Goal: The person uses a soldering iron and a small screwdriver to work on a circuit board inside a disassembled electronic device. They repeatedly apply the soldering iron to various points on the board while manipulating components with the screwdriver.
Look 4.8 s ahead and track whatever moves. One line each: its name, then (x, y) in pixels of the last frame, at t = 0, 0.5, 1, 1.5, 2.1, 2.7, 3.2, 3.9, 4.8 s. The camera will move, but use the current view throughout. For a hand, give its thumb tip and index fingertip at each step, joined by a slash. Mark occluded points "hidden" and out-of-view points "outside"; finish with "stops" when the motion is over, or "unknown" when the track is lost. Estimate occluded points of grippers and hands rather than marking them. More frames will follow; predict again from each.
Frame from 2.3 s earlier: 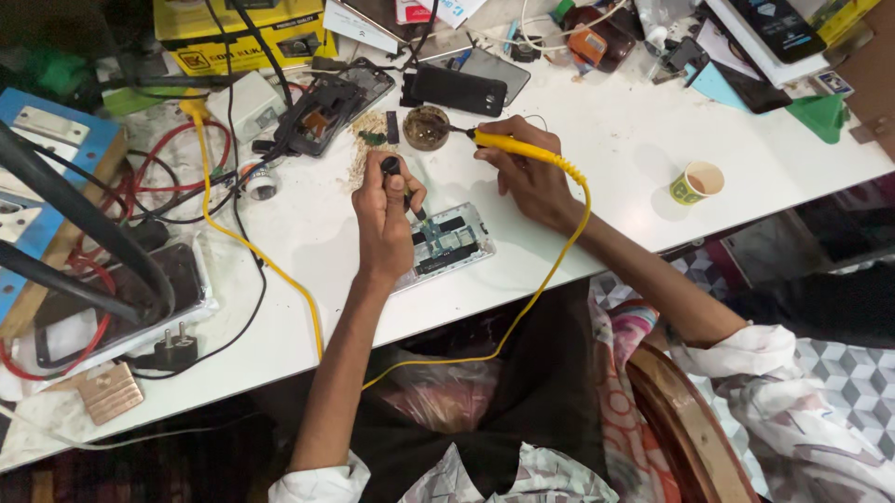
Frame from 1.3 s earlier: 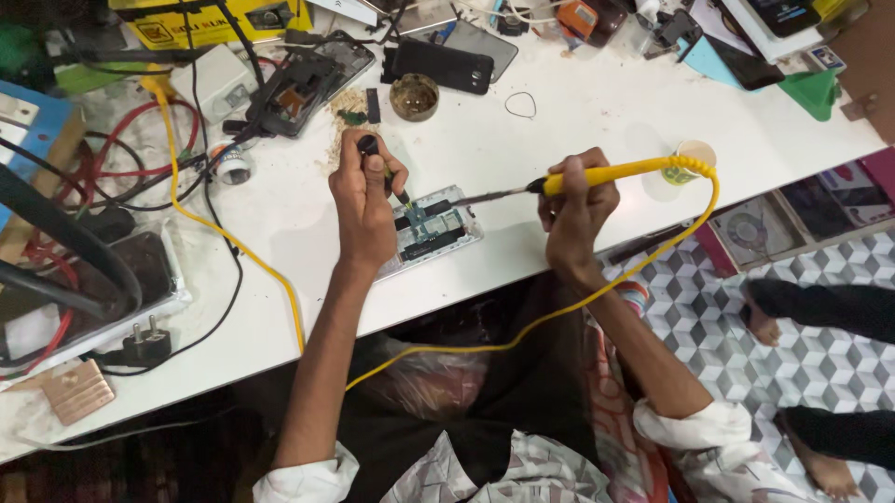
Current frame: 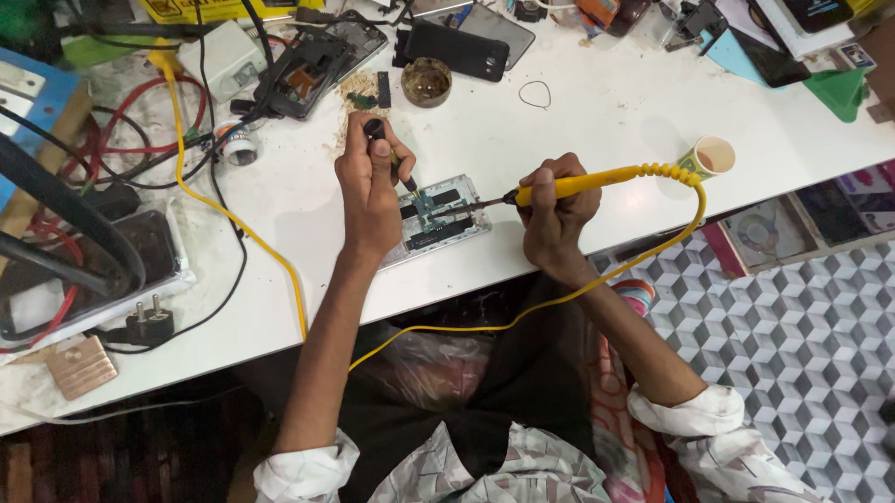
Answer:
yellow soldering iron: (531, 194) (531, 197) (528, 180) (507, 166) (552, 104) (524, 76) (510, 88) (601, 162) (583, 182)
right hand: (545, 170)/(534, 189) (545, 171)/(535, 193) (505, 181)/(504, 182) (480, 161)/(505, 183) (545, 98)/(548, 98) (517, 84)/(516, 71) (506, 94)/(503, 79) (617, 156)/(605, 154) (608, 162)/(581, 176)

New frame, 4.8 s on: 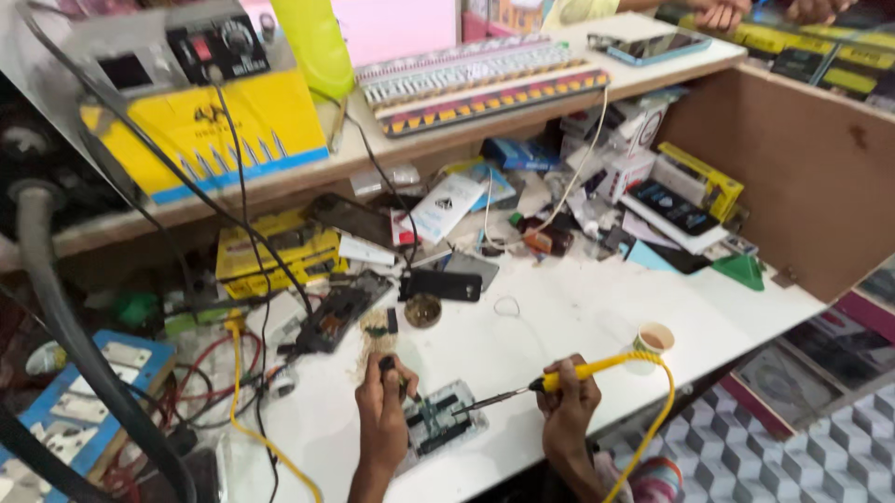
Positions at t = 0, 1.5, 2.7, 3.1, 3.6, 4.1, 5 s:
yellow soldering iron: (554, 380) (514, 397) (514, 405) (510, 406) (504, 386) (471, 336) (478, 329)
right hand: (568, 362)/(551, 375) (520, 379)/(513, 391) (521, 386)/(516, 397) (516, 389)/(511, 400) (503, 359)/(504, 374) (464, 341)/(463, 328) (477, 336)/(469, 319)

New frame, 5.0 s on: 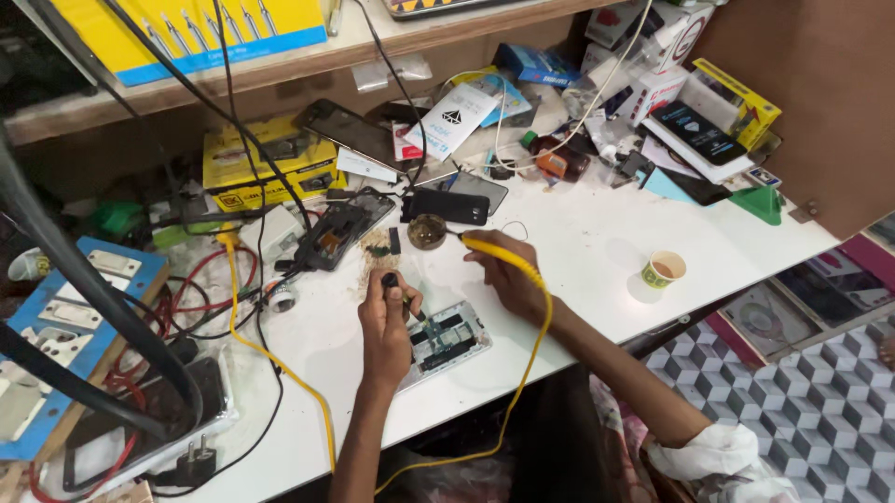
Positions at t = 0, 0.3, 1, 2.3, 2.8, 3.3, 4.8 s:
yellow soldering iron: (478, 245) (531, 245) (547, 292) (514, 300) (513, 301) (514, 302) (514, 254)
right hand: (477, 251)/(470, 234) (529, 254)/(533, 239) (562, 283)/(551, 287) (521, 283)/(513, 291) (517, 285)/(510, 295) (520, 283)/(513, 293) (514, 257)/(515, 247)

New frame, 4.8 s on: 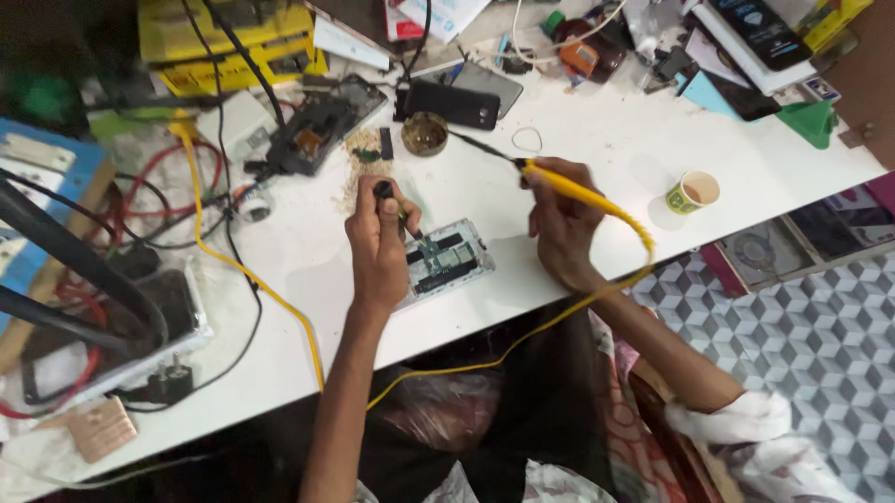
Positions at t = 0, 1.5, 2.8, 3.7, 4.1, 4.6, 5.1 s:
yellow soldering iron: (536, 172) (492, 149) (555, 159) (547, 218) (542, 218) (524, 225) (536, 243)
right hand: (536, 175)/(537, 163) (482, 157)/(483, 135) (571, 139)/(551, 150) (562, 197)/(545, 214) (554, 195)/(539, 216) (530, 199)/(528, 222) (556, 215)/(539, 235)

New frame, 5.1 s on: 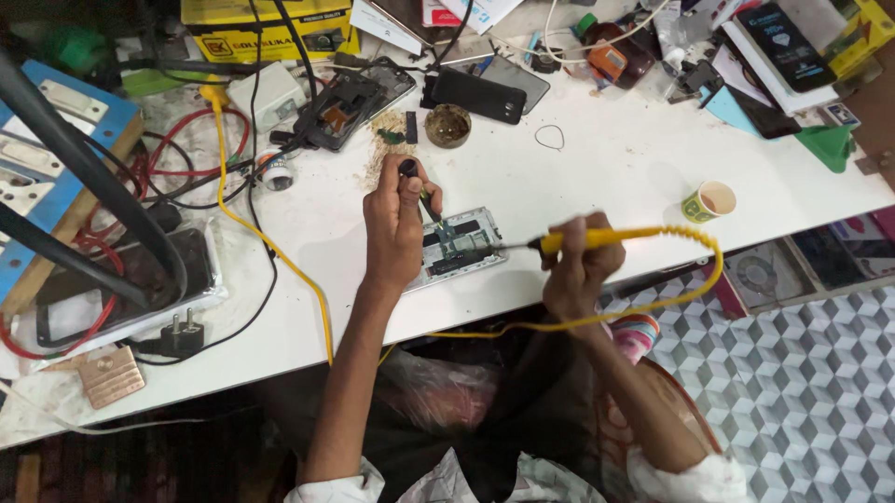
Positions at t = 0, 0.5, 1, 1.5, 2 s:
yellow soldering iron: (555, 242) (568, 254) (553, 248) (525, 242) (547, 148)
right hand: (578, 216)/(557, 234) (591, 234)/(568, 245) (575, 223)/(564, 242) (532, 218)/(540, 245) (539, 155)/(553, 141)

